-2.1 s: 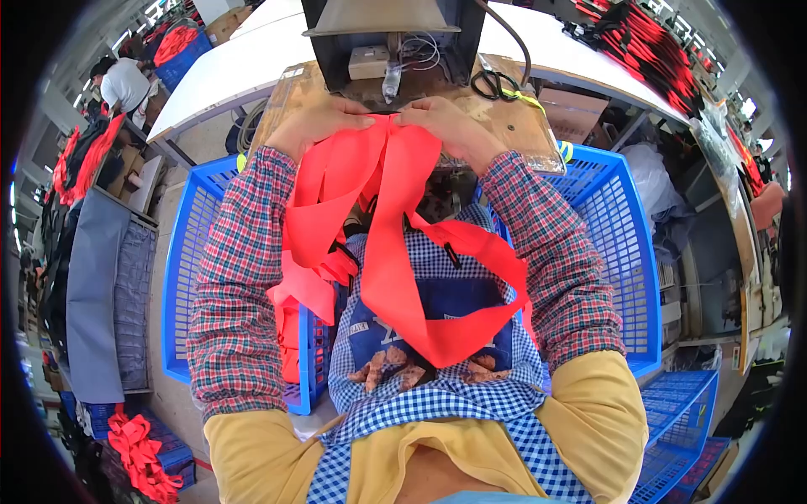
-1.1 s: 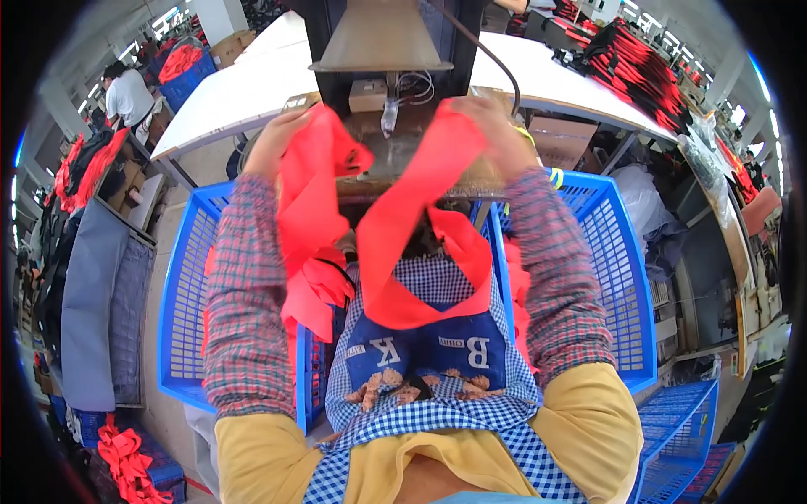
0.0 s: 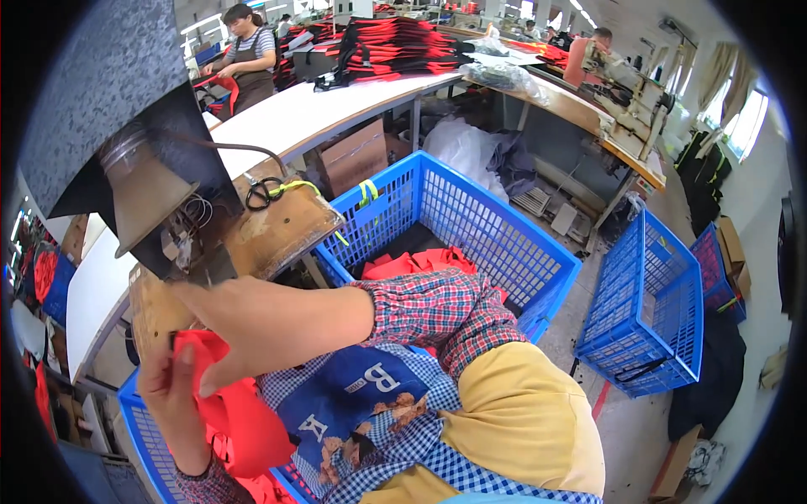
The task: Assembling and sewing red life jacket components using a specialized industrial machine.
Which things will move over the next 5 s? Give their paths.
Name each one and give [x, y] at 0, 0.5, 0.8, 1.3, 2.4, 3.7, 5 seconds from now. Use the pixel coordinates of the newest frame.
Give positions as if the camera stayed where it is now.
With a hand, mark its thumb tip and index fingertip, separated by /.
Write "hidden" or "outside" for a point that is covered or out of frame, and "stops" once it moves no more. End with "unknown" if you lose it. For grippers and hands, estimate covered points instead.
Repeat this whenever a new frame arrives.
chain of joined red straps: [237, 409] [279, 347] [277, 414] [270, 429] [209, 367] [208, 343] [242, 379]
red webbing strap: hidden hidden hidden hidden [277, 327] [268, 310] hidden
left hand: [180, 352]/[176, 332] [221, 291]/[237, 252] [264, 344]/[268, 318] [245, 399]/[227, 374] [209, 307]/[213, 301] [194, 274]/[199, 266] [249, 315]/[245, 307]
right hand: [206, 366]/[186, 296] [307, 213]/[290, 201] [279, 333]/[279, 317] [237, 392]/[241, 380] [230, 286]/[227, 280] [215, 260]/[210, 259] [259, 271]/[243, 243]

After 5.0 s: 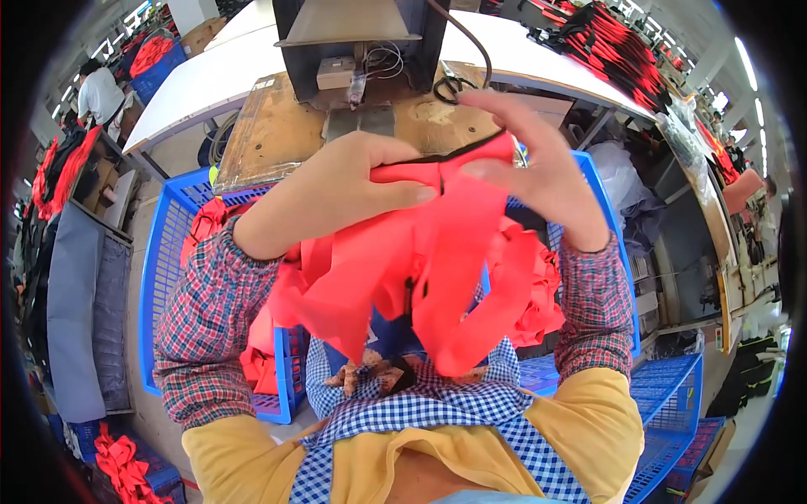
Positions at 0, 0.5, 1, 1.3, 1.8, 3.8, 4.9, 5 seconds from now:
chain of joined red straps: [359, 258] [308, 209] [309, 197] [310, 195] [308, 185] [327, 303] [312, 194] [311, 193]
red webbing strap: [464, 258] [404, 240] [388, 225] [390, 222] [383, 216] hidden hidden hidden
left hand: [425, 199]/[414, 185] [355, 142]/[354, 138] [346, 124]/[343, 118] [347, 119]/[347, 112] [335, 102]/[338, 96] [389, 213]/[374, 208] [347, 123]/[343, 123] [346, 123]/[342, 122]
right hand: [468, 162]/[463, 121] [378, 138]/[377, 135] [363, 115]/[361, 120] [364, 110]/[362, 113] [375, 98]/[368, 98] [413, 205]/[408, 172] [367, 126]/[364, 125] [366, 124]/[363, 123]

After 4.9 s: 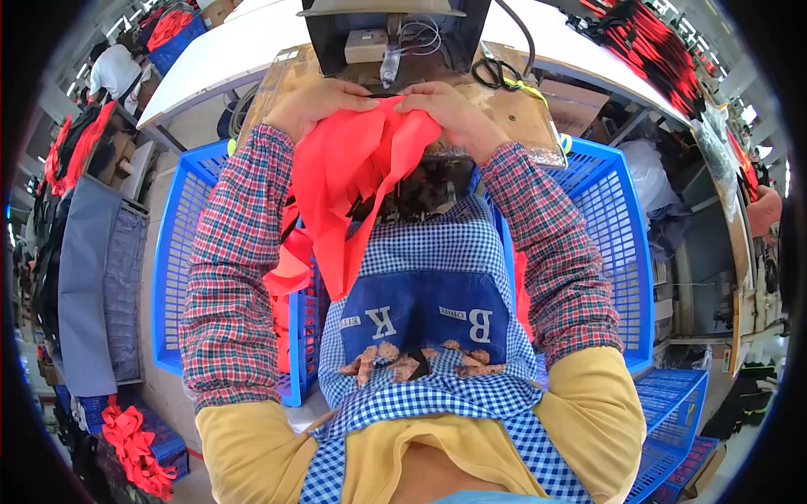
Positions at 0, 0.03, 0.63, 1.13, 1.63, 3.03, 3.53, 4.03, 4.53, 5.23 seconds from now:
chain of joined red straps: [334, 176] [334, 176] [334, 171] [335, 172] [344, 212] [331, 210] [332, 197] [331, 194] [329, 184] [271, 175]
red webbing strap: hidden hidden hidden hidden [441, 210] [421, 232] [409, 210] [404, 200] [403, 189] [560, 142]
left hand: [375, 102]/[370, 102] [374, 102]/[369, 101] [371, 92]/[371, 91] [368, 86]/[372, 88] [397, 112]/[407, 101] [372, 118]/[377, 117] [368, 99]/[373, 97] [366, 92]/[370, 88] [363, 86]/[368, 81] [257, 73]/[270, 66]
right hand: [397, 106]/[393, 104] [396, 104]/[392, 102] [397, 92]/[389, 93] [399, 88]/[391, 90] [420, 153]/[416, 130] [400, 121]/[401, 119] [394, 100]/[393, 101] [392, 91]/[388, 92] [393, 83]/[387, 85] [647, 56]/[657, 50]

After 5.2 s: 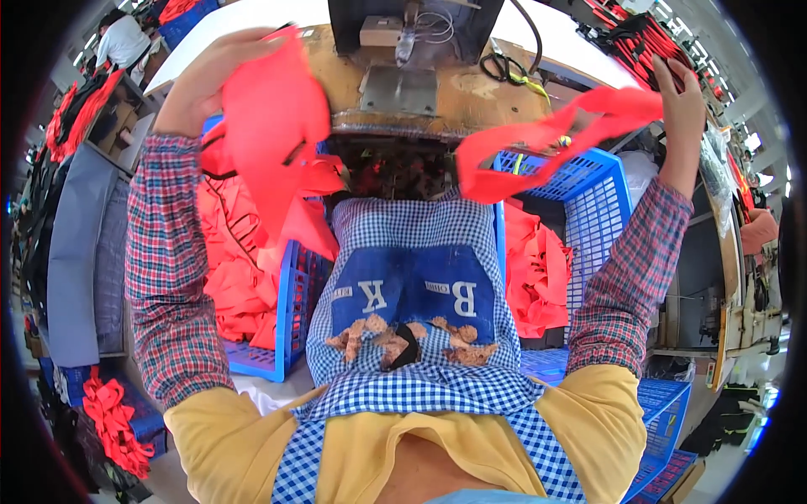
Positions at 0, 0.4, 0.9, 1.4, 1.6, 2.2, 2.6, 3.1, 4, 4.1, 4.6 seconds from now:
chain of joined red straps: [277, 139] [513, 230] [482, 273] [492, 256] [530, 264] [435, 255] [488, 294] [398, 264] [335, 182] [334, 174] [332, 155]
red webbing strap: hidden hidden hidden hidden hidden hidden hidden [477, 284] [428, 197] [423, 192] [416, 171]
left hand: [276, 40]/[287, 37] [489, 191]/[505, 124] [589, 306]/[642, 236] [460, 276]/[459, 215] [473, 245]/[469, 210] [192, 84]/[199, 71] [479, 276]/[479, 261] [422, 228]/[412, 209] [381, 106]/[384, 107] [380, 97]/[382, 99] [379, 75]/[379, 75]
right hand: [642, 58]/[653, 54] [550, 149]/[532, 113] [652, 273]/[659, 217] [650, 300]/[642, 268] [634, 262]/[620, 234] [591, 222]/[576, 203] [558, 227]/[544, 206] [468, 221]/[463, 197] [402, 112]/[401, 109] [398, 102]/[396, 103] [397, 76]/[391, 80]

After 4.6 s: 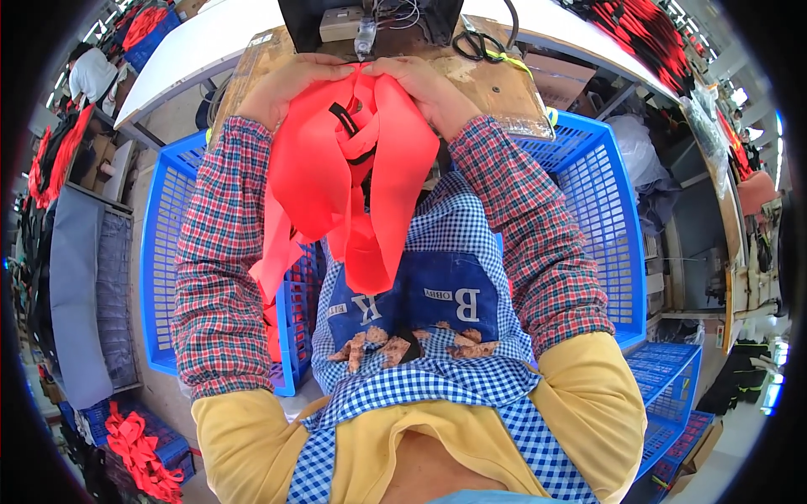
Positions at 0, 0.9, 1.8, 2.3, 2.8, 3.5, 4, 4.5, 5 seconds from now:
chain of joined red straps: [309, 164] [314, 149] [400, 289] [324, 218] [314, 183] [318, 172] [321, 151] [279, 224] [293, 240]
red webbing strap: [401, 170] [400, 150] hidden hidden hidden hidden hidden hidden hidden
red webbing strap: hidden hidden [515, 250] [440, 219] [403, 182] [407, 163] [406, 146] [646, 218] [626, 288]
left hand: [348, 71]/[349, 70] [320, 50]/[328, 48] [481, 201]/[468, 187] [364, 137]/[362, 131] [344, 87]/[342, 85] [344, 72]/[346, 71] [310, 63]/[312, 61] [251, 143]/[260, 132] [285, 175]/[292, 165]
right hand: [368, 69]/[362, 75] [393, 48]/[385, 54] [553, 184]/[541, 106] [411, 134]/[409, 119] [374, 86]/[372, 85] [374, 68]/[369, 70] [399, 53]/[392, 53] [538, 360]/[506, 310] outside/[434, 488]

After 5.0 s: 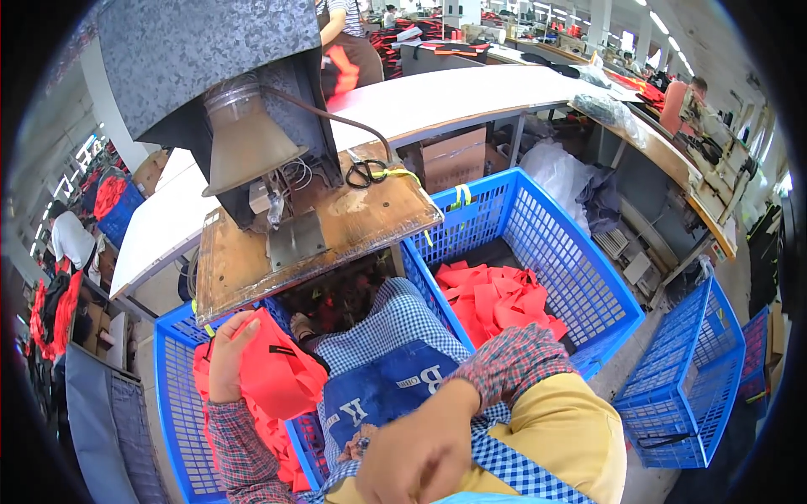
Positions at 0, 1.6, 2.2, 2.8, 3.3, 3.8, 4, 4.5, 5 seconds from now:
chain of joined red straps: [275, 368] [339, 381] [305, 349] [283, 323] [283, 317] [285, 317] [285, 311] [356, 306] [363, 350]
red webbing strap: hidden hidden [371, 325] [336, 287] [333, 281] [332, 280] [333, 278] hidden hidden
left hand: [255, 323]/[259, 315] [343, 307]/[334, 315] [307, 288]/[309, 280] [280, 249]/[283, 242] [275, 239]/[279, 233] [275, 235]/[281, 229] [264, 233]/[267, 226] [323, 230]/[326, 221] [395, 254]/[392, 248]
right hand: outside [371, 300]/[358, 269] [329, 281]/[326, 270] [297, 242]/[296, 241] [294, 232]/[293, 234] [294, 226]/[290, 230] [293, 222]/[291, 227] [382, 174]/[379, 155] [403, 243]/[386, 199]

